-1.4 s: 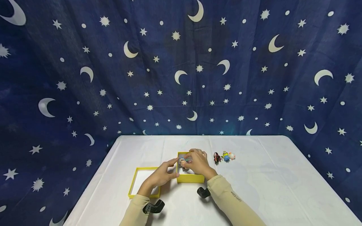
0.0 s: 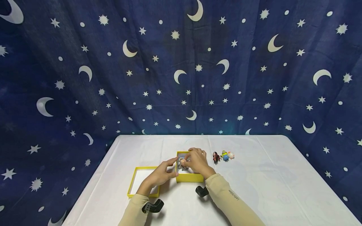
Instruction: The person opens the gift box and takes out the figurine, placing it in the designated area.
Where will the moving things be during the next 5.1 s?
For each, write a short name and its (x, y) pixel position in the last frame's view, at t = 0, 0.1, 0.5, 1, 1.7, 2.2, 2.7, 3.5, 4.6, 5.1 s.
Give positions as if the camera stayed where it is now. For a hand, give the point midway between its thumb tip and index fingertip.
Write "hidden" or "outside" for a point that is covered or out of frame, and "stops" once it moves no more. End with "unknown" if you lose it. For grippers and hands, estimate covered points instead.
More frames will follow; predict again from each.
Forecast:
peach-colored animal figurine: (183, 162) (184, 161) (185, 159) (190, 153) (198, 149) (203, 146) (202, 149) (205, 146) (219, 146) (229, 147)
right hand: (184, 163) (184, 162) (187, 160) (191, 154) (198, 147) (202, 143) (201, 145) (205, 146) (219, 145) (229, 145)

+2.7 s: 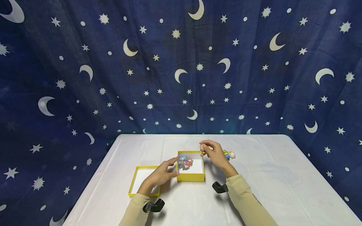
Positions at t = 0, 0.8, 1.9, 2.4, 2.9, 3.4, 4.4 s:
peach-colored animal figurine: (203, 148) (205, 146) (219, 145) (229, 146) (235, 148) (239, 150) (239, 155)
right hand: (202, 145) (205, 145) (220, 144) (230, 145) (236, 147) (240, 148) (240, 154)

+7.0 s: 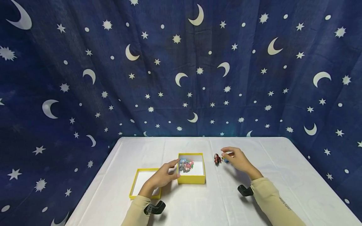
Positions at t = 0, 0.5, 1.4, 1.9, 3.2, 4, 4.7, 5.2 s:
right hand: (223, 153) (214, 154) (202, 156) (196, 158) (192, 163) (193, 167) stops

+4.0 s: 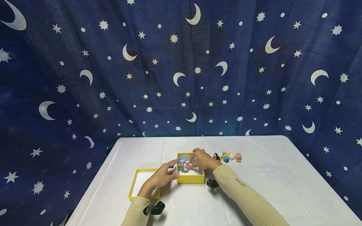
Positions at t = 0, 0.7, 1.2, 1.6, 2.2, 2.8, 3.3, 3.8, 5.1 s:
pink and green figurine: (188, 166) (189, 166) (189, 166) (190, 163) (193, 152) (198, 145) (196, 147) (198, 145) (203, 149)
right hand: (192, 167) (193, 168) (193, 167) (194, 162) (195, 153) (199, 143) (197, 147) (198, 144) (204, 148)

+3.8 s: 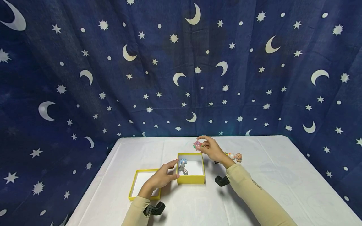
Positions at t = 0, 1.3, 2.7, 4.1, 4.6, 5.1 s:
pink and green figurine: (198, 146) (203, 149) (212, 157) (219, 169) stops
right hand: (198, 144) (204, 148) (212, 156) (220, 168) (219, 171) (219, 171)

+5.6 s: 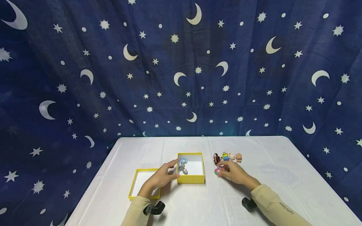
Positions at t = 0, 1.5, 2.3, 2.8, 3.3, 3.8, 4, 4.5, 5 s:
right hand: (219, 171) (210, 159) (196, 160) (190, 163) (186, 167) (185, 170) stops

